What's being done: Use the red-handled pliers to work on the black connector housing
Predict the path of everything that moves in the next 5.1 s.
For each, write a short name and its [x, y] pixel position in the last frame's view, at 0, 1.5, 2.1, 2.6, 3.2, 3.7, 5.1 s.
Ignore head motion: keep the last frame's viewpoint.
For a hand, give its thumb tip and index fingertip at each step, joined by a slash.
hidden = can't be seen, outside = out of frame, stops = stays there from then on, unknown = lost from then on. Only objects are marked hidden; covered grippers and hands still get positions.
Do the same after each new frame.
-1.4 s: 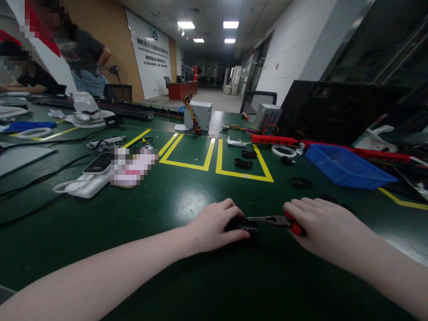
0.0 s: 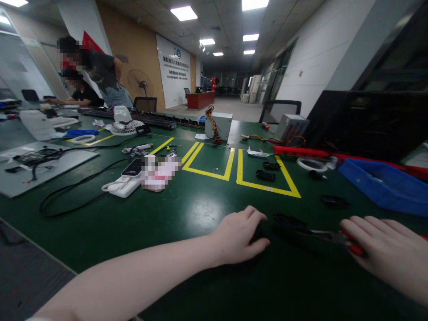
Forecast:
red-handled pliers: [338, 238] [411, 211] [294, 195] [302, 224] [306, 226] [294, 218] [292, 220]
black connector housing: [289, 224] [342, 200] [343, 198] stops
black connector housing: [265, 176] [265, 176] [265, 176] [271, 179] [260, 211] [253, 238] [252, 217]
left hand: [269, 243]/[267, 219] [264, 245]/[271, 243] [263, 233]/[271, 228] [273, 181]/[275, 177] [260, 216]/[270, 209] [251, 243]/[261, 234] [234, 234]/[254, 230]
right hand: [352, 238]/[338, 234] outside [300, 198]/[303, 195] [297, 226]/[300, 216] [306, 238]/[302, 213] [294, 227]/[296, 214] [295, 228]/[296, 220]

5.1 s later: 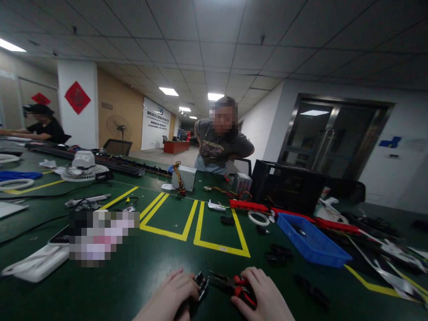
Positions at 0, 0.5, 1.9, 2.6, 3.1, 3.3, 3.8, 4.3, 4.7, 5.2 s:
red-handled pliers: [234, 284] [235, 284] [228, 297] [227, 298] [228, 299] [228, 300] [226, 300] [226, 301] [224, 309] [227, 306]
black connector housing: [199, 286] [201, 292] [198, 288] [198, 288] [198, 287] [197, 287] [196, 286] [195, 287] [190, 295] [189, 300]
left hand: [177, 316]/[199, 305] [189, 306]/[204, 290] [194, 299]/[204, 297] [195, 298]/[202, 296] [195, 300]/[201, 296] [195, 304]/[201, 296] [194, 304]/[204, 268] [196, 298]/[198, 282] [202, 317]/[195, 291] [200, 316]/[195, 296]
right hand: [236, 295]/[238, 283] [235, 293]/[238, 272] [233, 308]/[230, 279] [232, 309]/[231, 280] [232, 310]/[231, 285] [231, 311]/[229, 288] [227, 310]/[227, 288] [226, 310]/[226, 294] [225, 319]/[226, 301] [228, 316]/[229, 298]

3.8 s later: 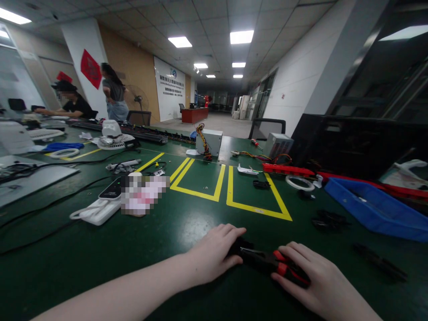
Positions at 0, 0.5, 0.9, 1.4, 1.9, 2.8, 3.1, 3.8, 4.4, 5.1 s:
red-handled pliers: [274, 262] [275, 264] [274, 270] [278, 269] [279, 270] [279, 269] [277, 271] [279, 271] [276, 271] [275, 272]
black connector housing: [240, 246] [239, 247] [234, 253] [234, 257] [236, 257] [237, 257] [238, 257] [239, 260] [237, 258] [235, 258]
left hand: [240, 262]/[247, 231] [242, 258]/[241, 243] [250, 275]/[238, 250] [248, 274]/[239, 255] [248, 274]/[243, 253] [248, 274]/[244, 253] [249, 275]/[245, 253] [250, 279]/[245, 256] [250, 279]/[244, 255] [249, 275]/[243, 255]
right hand: [277, 272]/[275, 252] [277, 272]/[274, 257] [276, 280]/[275, 264] [280, 279]/[279, 262] [282, 280]/[279, 255] [284, 278]/[279, 250] [282, 281]/[278, 257] [284, 282]/[280, 259] [283, 282]/[278, 258] [283, 281]/[274, 258]

